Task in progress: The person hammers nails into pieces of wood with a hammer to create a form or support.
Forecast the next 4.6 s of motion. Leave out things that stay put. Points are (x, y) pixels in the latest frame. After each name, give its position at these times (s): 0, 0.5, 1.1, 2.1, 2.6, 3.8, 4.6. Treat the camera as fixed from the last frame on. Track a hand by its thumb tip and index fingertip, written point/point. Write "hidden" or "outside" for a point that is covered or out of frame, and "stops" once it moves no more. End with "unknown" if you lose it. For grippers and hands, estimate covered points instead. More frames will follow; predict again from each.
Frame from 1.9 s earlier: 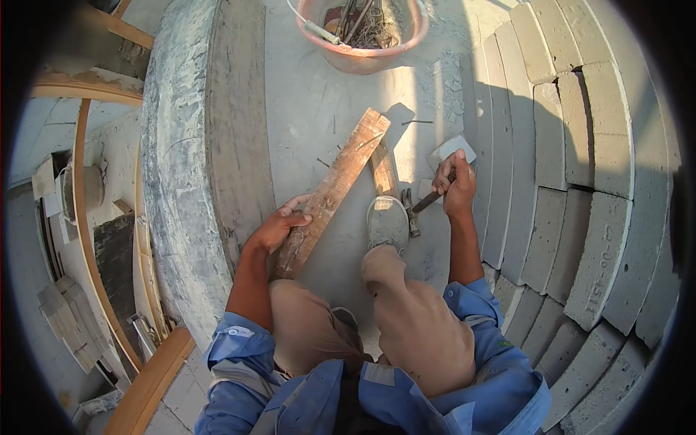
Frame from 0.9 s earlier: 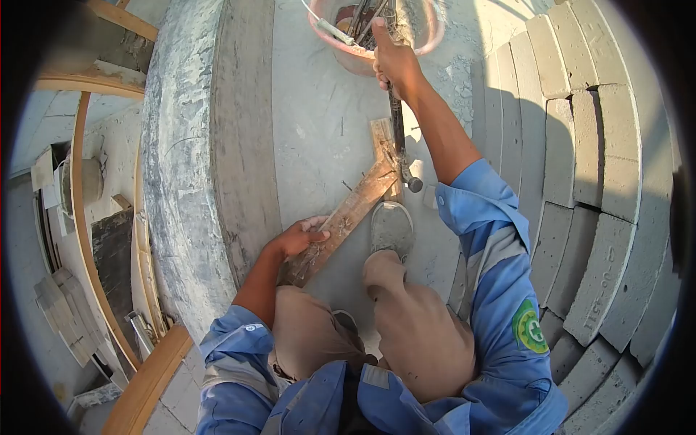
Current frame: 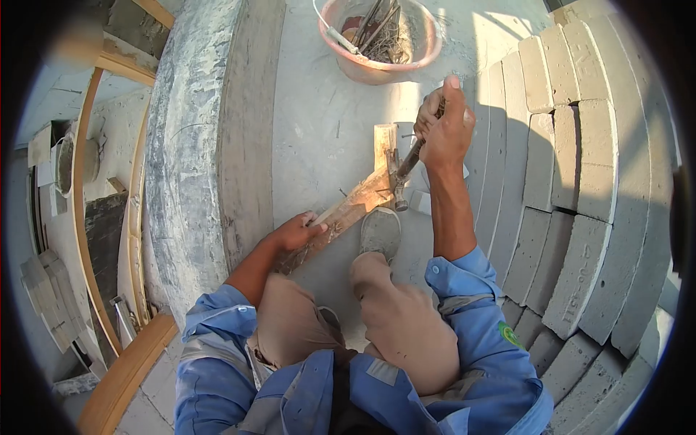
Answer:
claw hammer: (412, 159) (398, 124) (405, 185) (431, 208) (428, 214) (429, 209) (426, 245)
long reddish wooden plank: (338, 220) (339, 210) (336, 211) (378, 186) (378, 186) (378, 186) (346, 214)
long metal nail: (409, 135) (409, 135) (409, 135) (409, 135) (409, 135) (430, 59) hidden
left hand: (325, 224)/(319, 223) (327, 218)/(313, 216) (325, 213)/(316, 215) (417, 79)/(415, 93) (406, 137)/(402, 133) (431, 86)/(413, 72) (347, 210)/(329, 204)
right hand: (449, 76)/(435, 111) (411, 31)/(405, 59) (433, 194)/(422, 203) (441, 202)/(441, 221) (433, 209)/(432, 223) (450, 195)/(441, 210) (451, 271)/(444, 263)

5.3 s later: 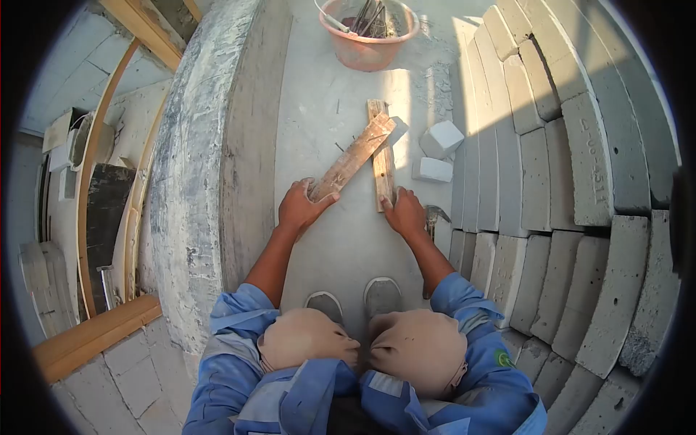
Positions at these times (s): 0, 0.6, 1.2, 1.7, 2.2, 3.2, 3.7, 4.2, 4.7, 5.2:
claw hammer: (431, 237) (431, 237) (431, 237) (431, 236) (423, 242) (426, 242) (444, 215) (410, 207) (414, 215) (410, 219)
long reddish wooden plank: (350, 162) (344, 167) (349, 183) (347, 187) (341, 193) (337, 200) (339, 199) (313, 226) stops
left hand: (335, 196)/(307, 180) (314, 232)/(293, 206) (316, 241)/(297, 218) (323, 252)/(304, 234) (318, 258)/(300, 242) (315, 263)/(297, 243) stops
right hand: (383, 200)/(399, 192) (389, 197)/(405, 179) (390, 210)/(408, 189) (423, 237)/(438, 230) (421, 231)/(427, 236) (418, 229)/(422, 229) (434, 209)/(439, 197) (405, 210)/(406, 201) (408, 211)/(410, 215) (405, 213)/(406, 218)

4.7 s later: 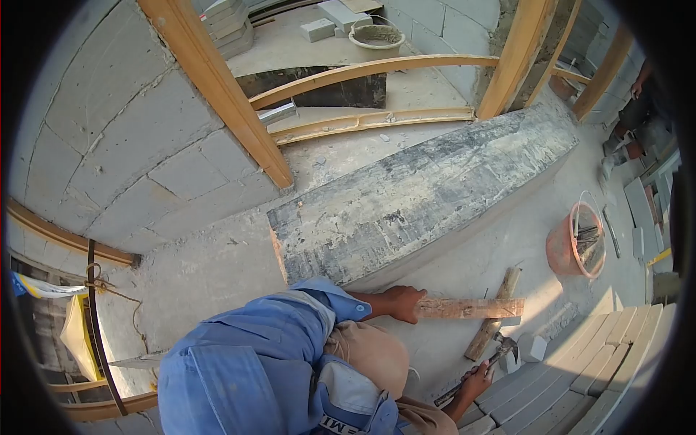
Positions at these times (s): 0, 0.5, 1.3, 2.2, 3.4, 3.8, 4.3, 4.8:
claw hammer: (488, 365) (483, 365) (480, 366) (481, 365) (481, 366) (521, 364) (511, 341) (558, 358)
right hand: (488, 360)/(483, 363) (484, 359)/(479, 362) (482, 358)/(478, 361) (482, 358)/(477, 362) (481, 357)/(477, 360) (515, 363)/(522, 358) (506, 342)/(516, 340) (542, 365)/(551, 359)

